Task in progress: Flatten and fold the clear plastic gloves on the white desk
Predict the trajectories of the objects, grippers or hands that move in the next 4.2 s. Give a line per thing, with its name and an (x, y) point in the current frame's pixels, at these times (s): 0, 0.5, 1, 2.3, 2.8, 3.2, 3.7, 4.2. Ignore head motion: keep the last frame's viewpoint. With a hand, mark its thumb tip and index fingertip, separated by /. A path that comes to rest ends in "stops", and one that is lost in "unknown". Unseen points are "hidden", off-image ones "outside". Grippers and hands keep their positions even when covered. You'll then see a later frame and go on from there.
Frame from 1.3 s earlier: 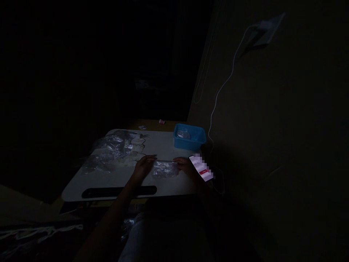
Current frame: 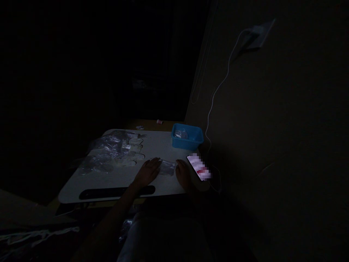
clear plastic glove: (167, 167) (163, 167) (166, 165) (165, 165) (165, 165) (161, 164) (163, 165) (166, 166)
right hand: (177, 166)/(175, 160) (166, 170)/(173, 161) (162, 173)/(172, 161) (161, 173)/(173, 161) (168, 172)/(175, 159) (160, 170)/(164, 160) (163, 171)/(170, 161) (160, 174)/(171, 161)

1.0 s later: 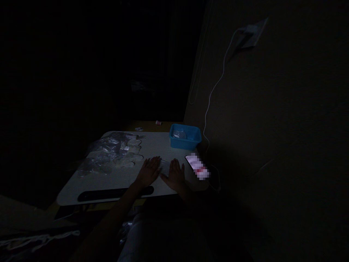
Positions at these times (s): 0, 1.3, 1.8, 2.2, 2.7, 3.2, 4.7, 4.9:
right hand: (161, 174)/(171, 161) (160, 174)/(172, 161) (167, 172)/(174, 160) (158, 170)/(162, 160) (162, 171)/(169, 161) (159, 175)/(170, 162) (170, 168)/(170, 167) (170, 166)/(170, 167)

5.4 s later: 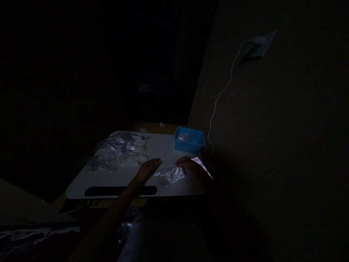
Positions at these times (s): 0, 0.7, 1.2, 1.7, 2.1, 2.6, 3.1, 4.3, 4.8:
clear plastic glove: (170, 174) (170, 167) (169, 168) (169, 171) (168, 171) (172, 167) hidden hidden hidden
left hand: (158, 161)/(162, 158) (166, 164)/(167, 166) (167, 167)/(167, 166) (163, 167)/(162, 168) unknown
right hand: (176, 165)/(175, 166) (172, 168)/(172, 168) (172, 168)/(173, 170) (175, 170)/(173, 168) (176, 169)/(174, 164) (176, 167)/(175, 158) (166, 171)/(167, 161) unknown

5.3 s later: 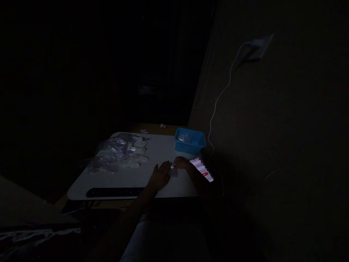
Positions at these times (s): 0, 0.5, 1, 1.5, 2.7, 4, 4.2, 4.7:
clear plastic glove: (173, 171) (173, 172) (170, 161) (172, 168) hidden (173, 167) (173, 167) (170, 170)
left hand: (168, 175)/(171, 164) (169, 176)/(170, 162) (157, 164)/(158, 157) (168, 171)/(170, 162) (167, 174)/(170, 165) (167, 173)/(169, 164) (167, 173)/(169, 164) (160, 166)/(163, 159)
right hand: (170, 165)/(171, 163) (176, 171)/(176, 171) (177, 162)/(175, 161) (173, 170)/(172, 161) (167, 173)/(168, 164) (176, 172)/(172, 170) stops

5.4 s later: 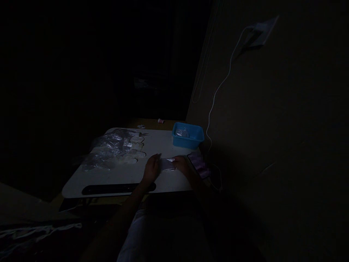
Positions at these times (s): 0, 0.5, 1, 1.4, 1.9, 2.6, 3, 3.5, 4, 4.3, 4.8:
left hand: (158, 160)/(160, 154) (165, 168)/(169, 159) (165, 169)/(168, 160) (165, 168)/(168, 159) (166, 167)/(166, 157) (154, 160)/(156, 154) (165, 166)/(166, 157) (165, 170)/(168, 160) (165, 169)/(168, 160) (165, 167)/(167, 161) (162, 167)/(167, 159)
right hand: (174, 162)/(170, 161) (164, 165)/(165, 157) (164, 166)/(165, 158) (164, 166)/(165, 159) (172, 164)/(170, 160) (170, 165)/(169, 162) (168, 165)/(166, 157) (163, 168)/(164, 159) (164, 167)/(164, 159) (173, 175)/(169, 161) (171, 169)/(166, 167)

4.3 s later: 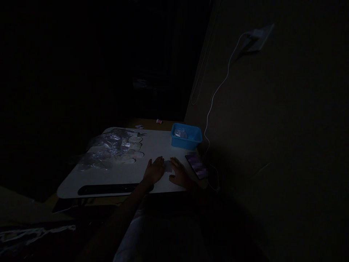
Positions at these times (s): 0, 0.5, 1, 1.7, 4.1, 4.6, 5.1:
clear plastic glove: (168, 167) (165, 165) (166, 163) (164, 163) (176, 132) (178, 133) (180, 133)
left hand: (163, 167)/(165, 161) (160, 168)/(165, 159) (161, 164)/(162, 165) (157, 162)/(158, 163) (160, 156)/(160, 151) (161, 156)/(160, 151) (150, 152)/(149, 146)
right hand: (170, 175)/(167, 161) (168, 169)/(164, 167) (169, 160)/(166, 159) (170, 160)/(170, 163) (175, 125)/(175, 124) unknown

